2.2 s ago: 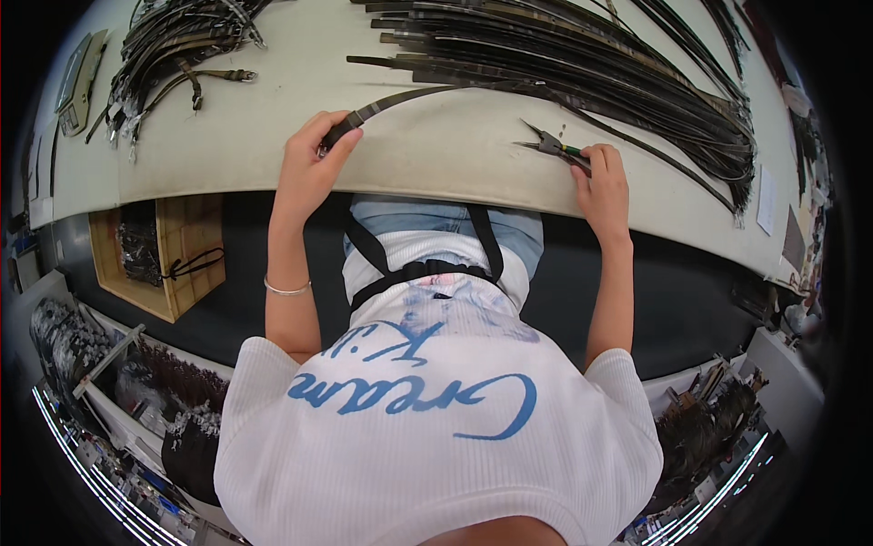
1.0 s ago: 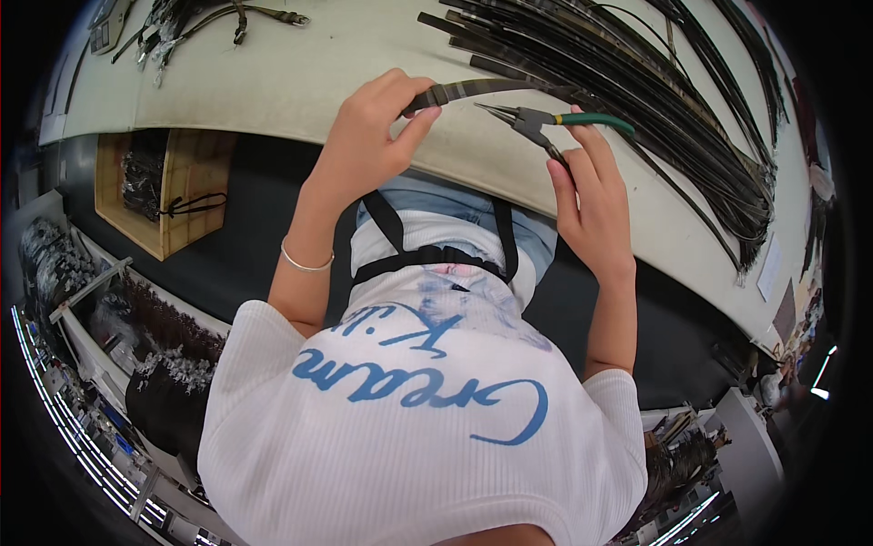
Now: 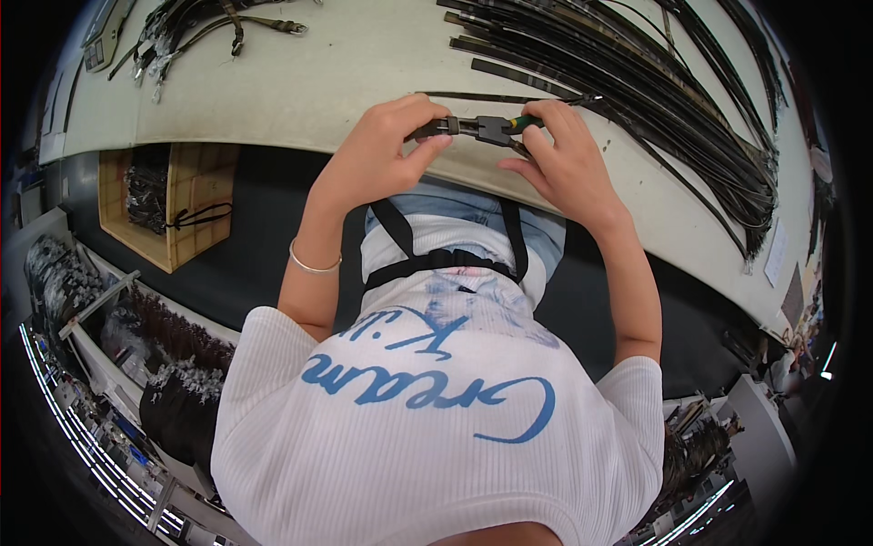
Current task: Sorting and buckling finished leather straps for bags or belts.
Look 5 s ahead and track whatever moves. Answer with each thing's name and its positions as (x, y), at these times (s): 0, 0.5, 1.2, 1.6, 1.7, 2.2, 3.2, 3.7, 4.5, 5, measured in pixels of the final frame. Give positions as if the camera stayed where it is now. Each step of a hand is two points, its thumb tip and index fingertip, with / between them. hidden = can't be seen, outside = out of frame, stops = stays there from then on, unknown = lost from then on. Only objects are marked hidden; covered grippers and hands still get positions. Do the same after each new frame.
green-handled pliers: (502, 130) (503, 137) (506, 129) (581, 141) (588, 147) (590, 154) (619, 160) stops
short plaid strap with buckle: (467, 127) (467, 133) (475, 126) (498, 104) (501, 102) (498, 97) (488, 105) (487, 98) (493, 102) (505, 111)
long plaid leather strap: (649, 152) (649, 152) (649, 152) (649, 152) (649, 152) (649, 152) (665, 156) (666, 153) (670, 156) (674, 160)
left hand: (445, 139)/(447, 120) (452, 146)/(445, 122) (456, 136)/(452, 117) (436, 121)/(432, 102) (439, 121)/(435, 101) (434, 114)/(430, 96) (447, 123)/(440, 103) (445, 120)/(440, 97) (467, 117)/(462, 94) (477, 122)/(478, 99)
right hand: (516, 152)/(532, 140) (522, 146)/(517, 125) (525, 137)/(521, 120) (577, 160)/(589, 137) (585, 165)/(600, 140) (584, 167)/(604, 153) (458, 85)/(452, 65) (495, 85)/(496, 80) (492, 102)/(506, 103) (497, 111)/(510, 112)

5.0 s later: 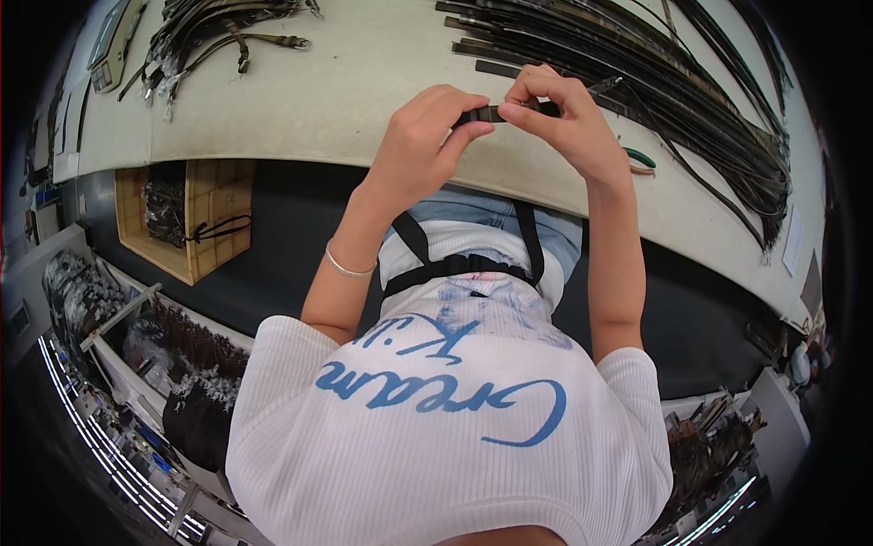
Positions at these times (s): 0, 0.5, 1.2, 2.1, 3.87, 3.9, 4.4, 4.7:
short plaid strap with buckle: (510, 113) (507, 102) (487, 104) (499, 114) (507, 120) (510, 124) (532, 122) (513, 125)
long plaid leather strap: (675, 156) (675, 153) (673, 144) (677, 145) (663, 142) (662, 144) (664, 144) (655, 151)
left hand: (484, 126)/(483, 103) (472, 119)/(470, 97) (462, 119)/(458, 93) (470, 130)/(469, 112) (394, 116)/(397, 111) (411, 128)/(413, 123) (467, 123)/(466, 119) (434, 122)/(435, 119)
right hand: (503, 114)/(516, 115) (530, 113)/(531, 93) (479, 123)/(472, 90) (488, 119)/(486, 103) (656, 148)/(634, 134) (655, 150)/(634, 135) (656, 154)/(643, 144) (639, 158)/(639, 138)

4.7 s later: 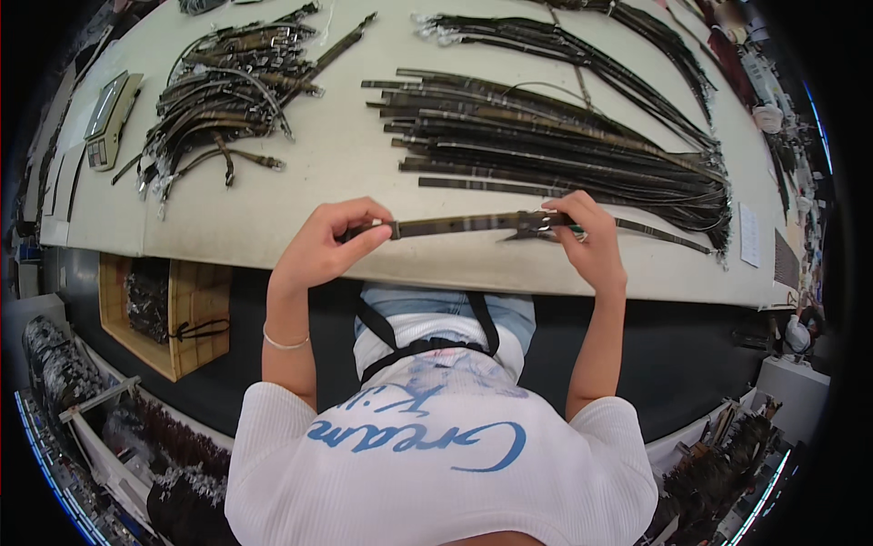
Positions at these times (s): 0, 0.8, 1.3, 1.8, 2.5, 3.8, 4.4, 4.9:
short plaid strap with buckle: (447, 225) (411, 176) (469, 70) (478, 48) (520, 40) hidden (513, 35) (513, 35)
long plaid leather strap: (559, 218) (614, 224) (651, 142) (628, 121) (640, 78) hidden (647, 94) (647, 94)
long plaid leather strap: (552, 194) (552, 194) (552, 194) (552, 194) (552, 194) (586, 199) (593, 212) (510, 180)
left hand: (384, 233)/(385, 230) (325, 179)/(323, 175) (384, 62)/(380, 60) (423, 39)/(417, 42) (498, 37)/(491, 32) (447, 204)/(451, 192) (400, 200)/(405, 180) (223, 189)/(224, 201)
right hand: (562, 226)/(558, 209) (717, 255)/(713, 246) (762, 194)/(758, 183) (739, 161)/(734, 157) (677, 118)/(677, 118) (570, 216)/(578, 196) (668, 205)/(669, 205) (690, 204)/(688, 197)

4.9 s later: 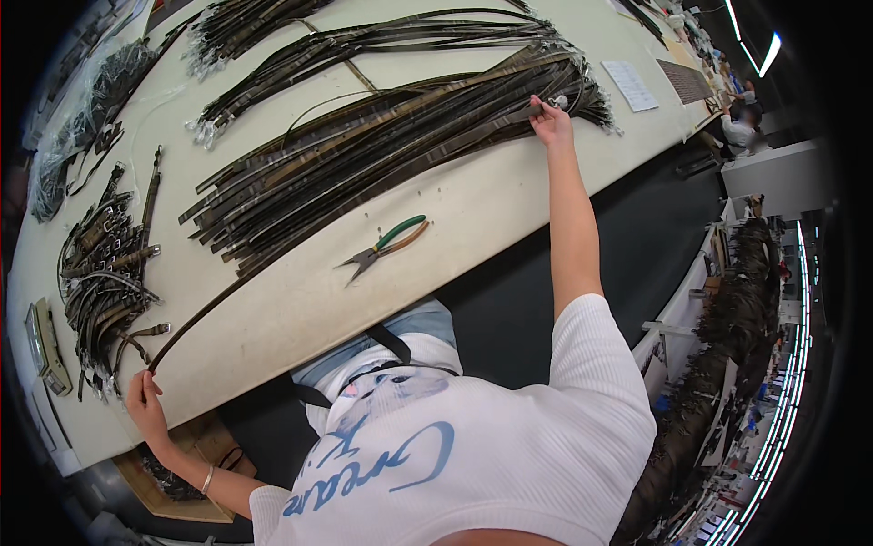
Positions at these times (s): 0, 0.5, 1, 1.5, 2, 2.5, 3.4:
long plaid leather strap: (334, 218) (340, 215) (350, 209) (377, 220) (358, 233) (349, 232) (342, 280)
left hand: (145, 374)/(152, 380) (152, 384)/(153, 384) (159, 379)/(153, 373) (215, 313)/(206, 298) (334, 258)/(322, 251) (283, 291)/(270, 298) (282, 312)/(274, 321)
right hand: (541, 101)/(537, 95) (534, 101)/(526, 93) (558, 112)/(543, 105) (571, 121)/(566, 119) (585, 126)/(578, 122) (567, 128)/(560, 124) (360, 264)/(341, 227)

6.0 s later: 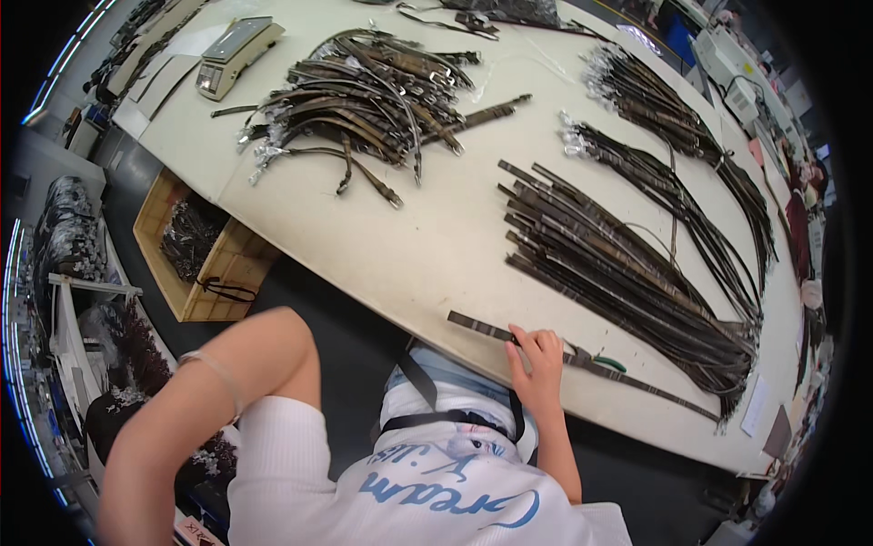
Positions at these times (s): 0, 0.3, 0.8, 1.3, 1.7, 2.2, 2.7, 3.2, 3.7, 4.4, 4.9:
long plaid leather strap: (597, 369) (589, 355) (587, 356) (582, 357) (584, 352) (584, 353) (585, 349) (588, 352) (589, 356) (585, 352) (584, 351)
short dark strap with buckle: hidden hidden hidden hidden hidden (365, 35) (369, 38) (366, 28) outside (349, 175) (353, 199)
short brown strap with buckle: (471, 121) (471, 121) (438, 97) (432, 118) stops
left hand: (105, 520)/(127, 532) (382, 164)/(389, 164) (428, 121)/(428, 117) (401, 102)/(396, 85) (374, 76)/(358, 76) (394, 36)/(390, 30) (410, 39)/(403, 35) outside outside (265, 133)/(271, 120) (291, 138)/(306, 127)
right hand: (509, 348)/(513, 330) (490, 337)/(492, 319) (485, 343)/(489, 326) (480, 339)/(483, 325) (481, 340)/(484, 325) (477, 350)/(482, 333) (477, 350)/(482, 335) (481, 346)/(486, 331) (484, 342)/(489, 329) (484, 332)/(489, 321) (481, 330)/(485, 319)

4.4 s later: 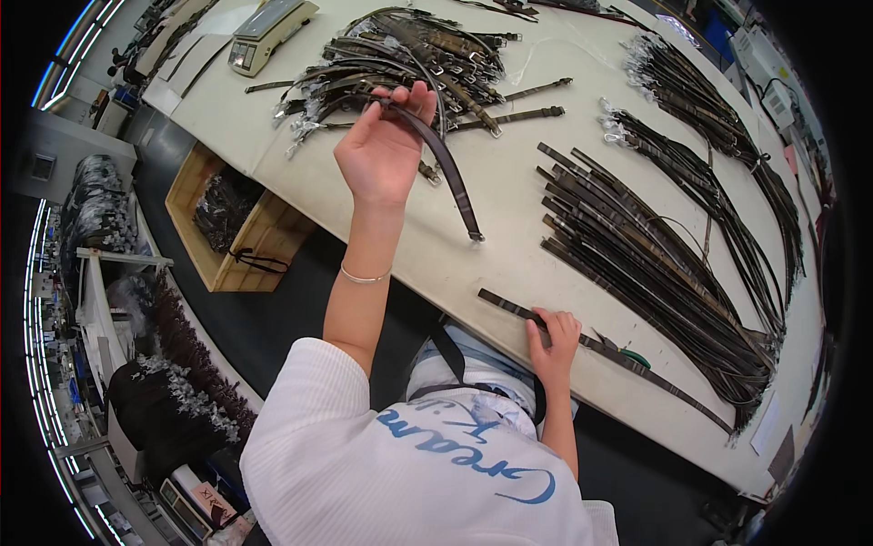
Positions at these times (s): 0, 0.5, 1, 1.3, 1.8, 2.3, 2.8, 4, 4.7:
short dark strap with buckle: (442, 153) (449, 171) (428, 136) hidden hidden hidden hidden hidden hidden
short plaid strap with buckle: hidden hidden hidden hidden hidden (371, 94) (364, 64) (380, 20) (393, 153)
left hand: (371, 103)/(379, 92) (404, 110)/(419, 103) (338, 33)/(349, 34) outside (359, 119)/(362, 119) (405, 105)/(406, 90) (388, 61)/(384, 55) (381, 30)/(388, 27) (325, 115)/(320, 110)

